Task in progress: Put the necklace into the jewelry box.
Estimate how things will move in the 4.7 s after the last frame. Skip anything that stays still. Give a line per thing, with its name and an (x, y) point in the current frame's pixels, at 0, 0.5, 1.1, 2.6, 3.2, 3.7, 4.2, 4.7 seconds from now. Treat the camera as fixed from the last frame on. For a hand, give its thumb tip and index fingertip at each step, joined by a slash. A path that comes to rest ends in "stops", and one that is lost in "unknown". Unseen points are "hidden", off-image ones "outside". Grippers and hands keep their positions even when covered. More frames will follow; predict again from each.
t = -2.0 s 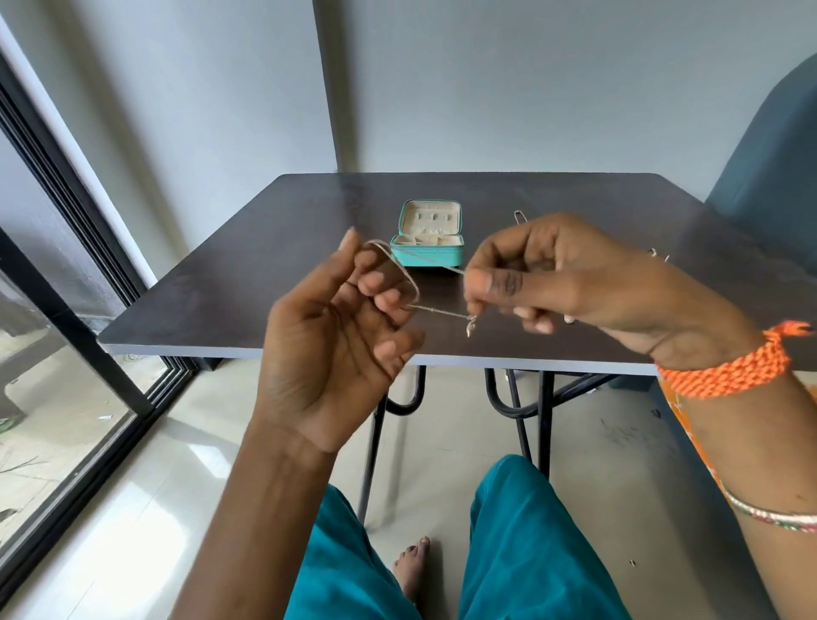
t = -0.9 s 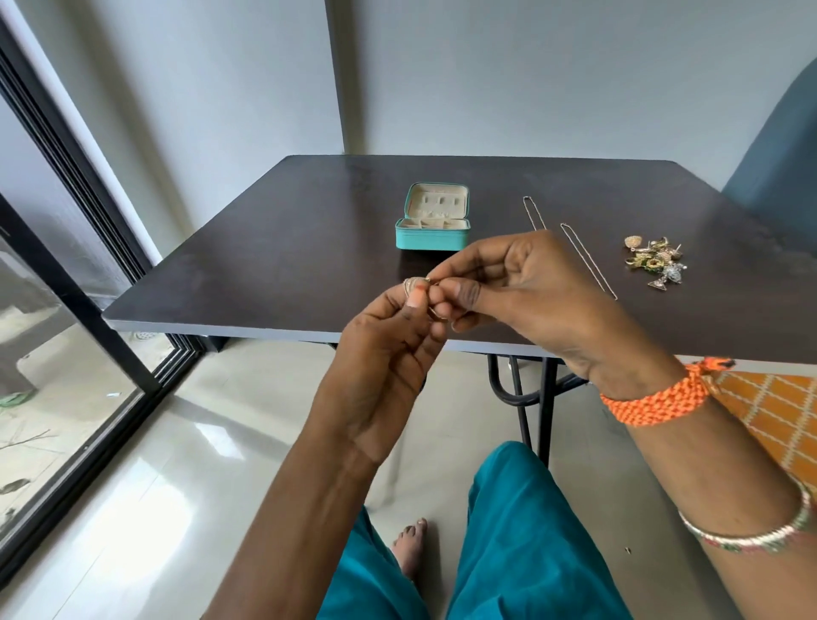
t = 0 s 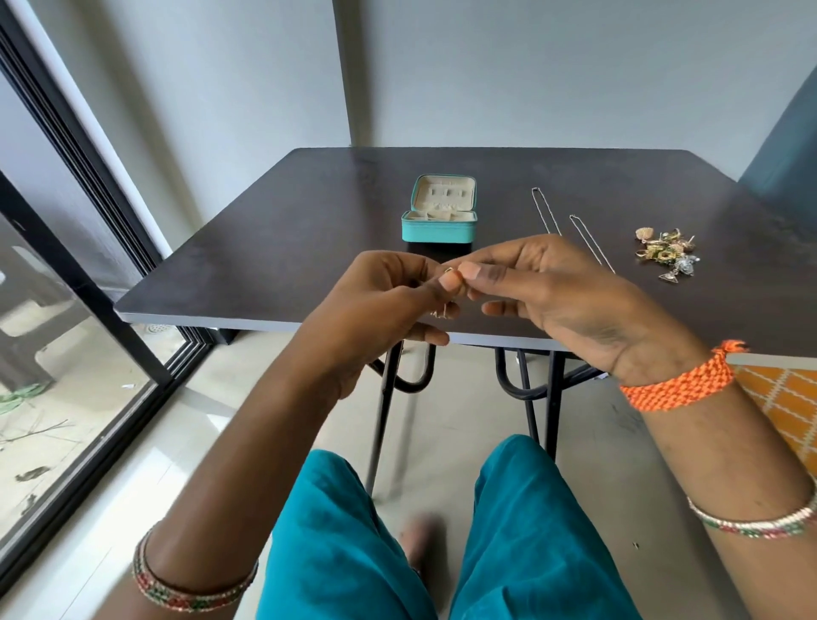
thin silver necklace with small dark pendant: (447, 291) (462, 310) (440, 292) (435, 253) (442, 226) (451, 221) (440, 209) (456, 183)
left hand: (457, 276)/(466, 297) (454, 287)/(457, 298) (421, 253)/(429, 270) (426, 214)/(425, 221) (433, 179)/(438, 194) (467, 187)/(455, 207) (452, 164)/(444, 185) (448, 179)/(440, 191)
right hand: (454, 274)/(436, 284) (460, 285)/(459, 301) (460, 274)/(444, 297) (441, 268)/(433, 264) (434, 252)/(432, 223) (465, 203)/(463, 200) (488, 161)/(479, 158) (447, 152)/(449, 185)

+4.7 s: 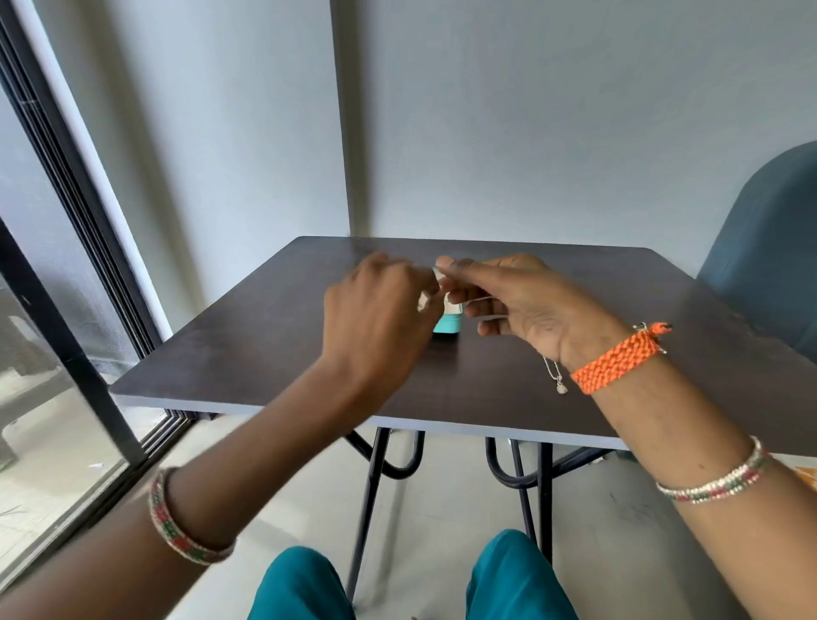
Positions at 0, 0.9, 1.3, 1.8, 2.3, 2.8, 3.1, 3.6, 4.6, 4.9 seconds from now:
thin silver necklace with small dark pendant: (442, 291) (427, 297) (427, 300) (434, 255) (429, 246) (426, 277) (421, 283) (420, 274) stops
turquoise jewelry box: (448, 317) (448, 317) (448, 317) (448, 317) (448, 317) (448, 317) (430, 303) (429, 298) (435, 299) (436, 301)
left hand: (434, 288)/(427, 297) (431, 294)/(434, 301) (427, 302)/(433, 312) (433, 257)/(438, 269) (406, 254)/(411, 247) (405, 256)/(411, 267) (408, 254)/(413, 258) (410, 253)/(412, 252) (416, 253)/(420, 251) (416, 254)/(420, 252)
right hand: (433, 267)/(435, 292) (420, 274)/(421, 288) (420, 289)/(430, 294) (444, 245)/(443, 248) (428, 234)/(428, 234) (425, 264)/(426, 263) (419, 272)/(421, 271) (422, 259)/(422, 259) (430, 258)/(436, 246) (441, 254)/(432, 248)

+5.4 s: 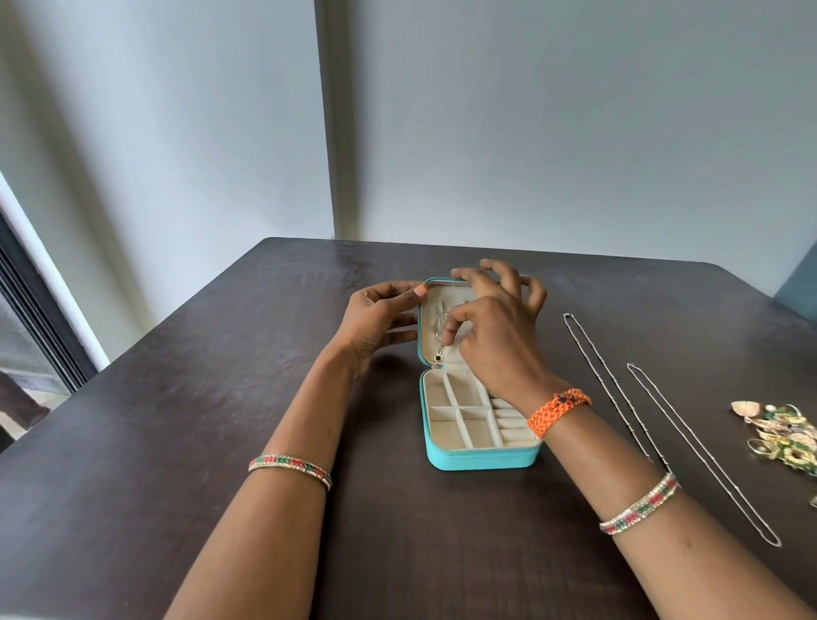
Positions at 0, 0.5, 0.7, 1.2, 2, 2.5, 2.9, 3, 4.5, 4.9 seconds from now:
thin silver necklace with small dark pendant: (440, 327) (443, 328) (441, 329) (441, 314) stops
turquoise jewelry box: (472, 377) (472, 376) (472, 377) (472, 373) (463, 362) stops
left hand: (426, 286)/(429, 289) (426, 285)/(430, 287) (427, 284)/(431, 286) (435, 280)/(436, 279) (422, 272)/(423, 268) stops
right hand: (470, 335)/(444, 341) (480, 323)/(453, 319) (464, 310)/(455, 314) (431, 315)/(448, 315) (456, 314)/(456, 321) (447, 318)/(448, 324) (443, 329)/(437, 325) (441, 326)/(440, 330) (435, 327)/(438, 327) (450, 317)/(445, 324)

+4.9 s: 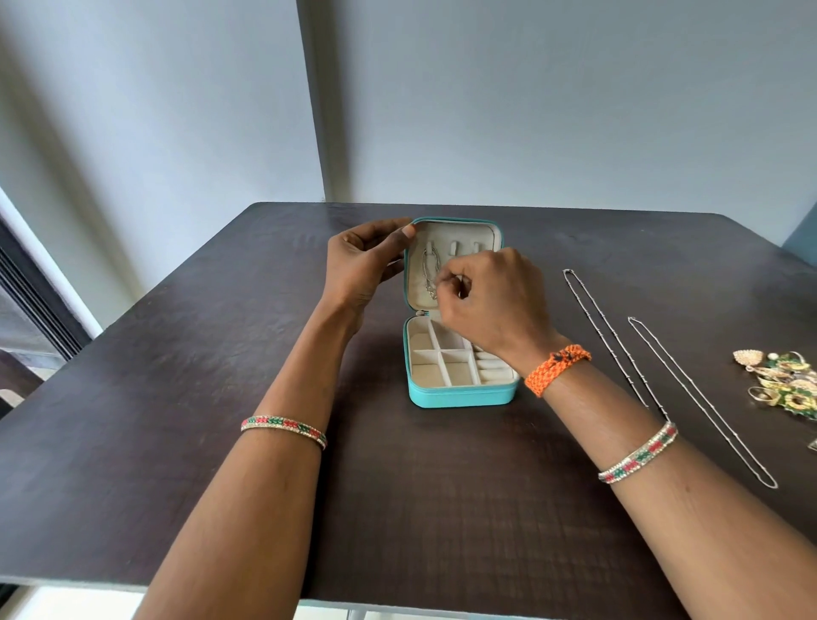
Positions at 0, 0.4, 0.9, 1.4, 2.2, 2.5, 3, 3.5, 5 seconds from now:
thin silver necklace with small dark pendant: (430, 270) (432, 267) (427, 278) (417, 274) (436, 292) (436, 292) (438, 290) (431, 295) (429, 280)
left hand: (410, 229)/(413, 225) (411, 227)/(414, 222) (402, 236)/(400, 229) (392, 233)/(387, 228) (409, 249)/(414, 256) (411, 253)/(409, 262) (426, 292)/(417, 264) (417, 281)/(418, 261) (412, 280)/(396, 259)
right hand: (445, 274)/(440, 281) (443, 282)/(431, 285) (497, 256)/(489, 263) (446, 292)/(421, 299) (522, 270)/(504, 258) (557, 257)/(538, 257) (454, 267)/(445, 267) (436, 279)/(444, 284) (446, 290)/(425, 272)

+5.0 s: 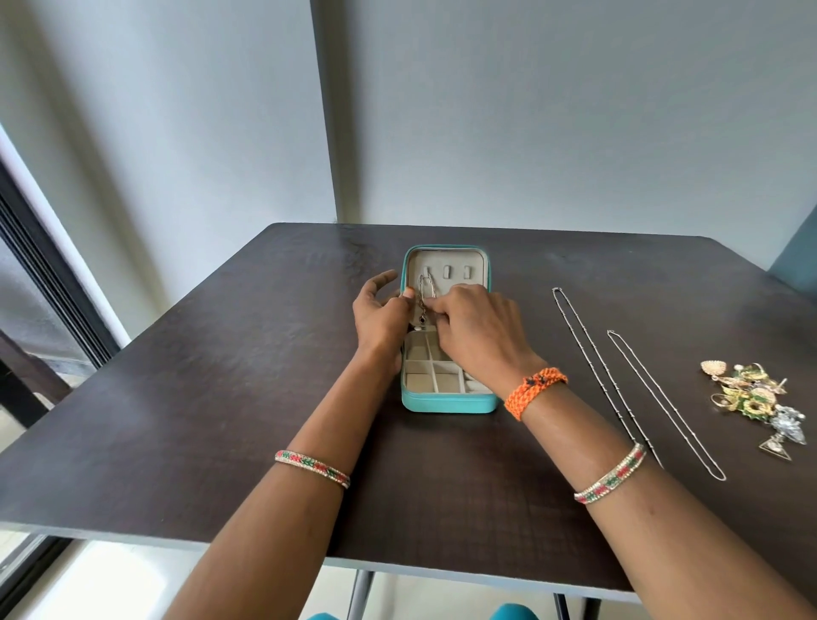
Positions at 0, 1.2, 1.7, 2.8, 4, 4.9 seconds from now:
plain silver chain necklace: (666, 404) (666, 404) (664, 400) (749, 464) hidden (699, 472)
turquoise jewelry box: (447, 332) (449, 334) (457, 353) stops
left hand: (410, 294)/(396, 275) (422, 301)/(416, 287) (532, 252)/(531, 242) (640, 274)/(642, 315) (659, 351)/(650, 402) (429, 314)/(524, 254)
right hand: (438, 302)/(420, 286) (602, 301)/(582, 306) (616, 328)/(614, 332) (671, 252)/(678, 279) (659, 252)/(682, 247) (599, 354)/(567, 352)

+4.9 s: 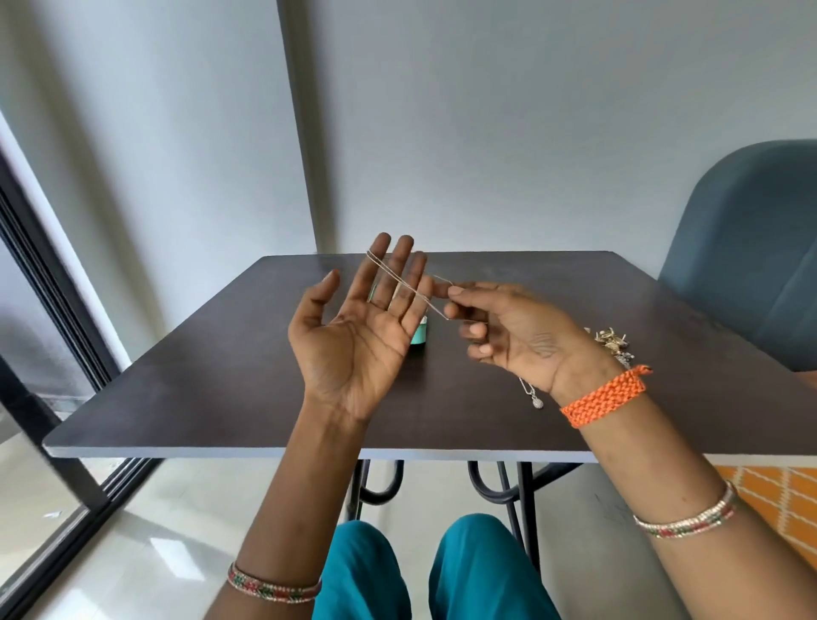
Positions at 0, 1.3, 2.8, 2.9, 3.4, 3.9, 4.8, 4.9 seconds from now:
plain silver chain necklace: (411, 286) (397, 328) (372, 318) (379, 315) (394, 289) (392, 285) (386, 296) (388, 292)
turquoise jewelry box: (419, 331) (419, 331) (419, 331) (419, 331) (419, 331) (419, 331) (373, 304) (372, 304)
left hand: (351, 270)/(401, 245) (404, 309)/(425, 312) (362, 325)/(382, 330) (363, 328)/(383, 344) (387, 302)/(389, 312) (350, 285)/(351, 304) (365, 277)/(367, 270) (365, 278)/(365, 269)
right hand: (449, 296)/(435, 297) (416, 287)/(406, 300) (391, 298)/(386, 320) (396, 289)/(389, 308) (407, 268)/(407, 279) (400, 265)/(399, 272) (397, 286)/(398, 288) (398, 283)/(400, 284)

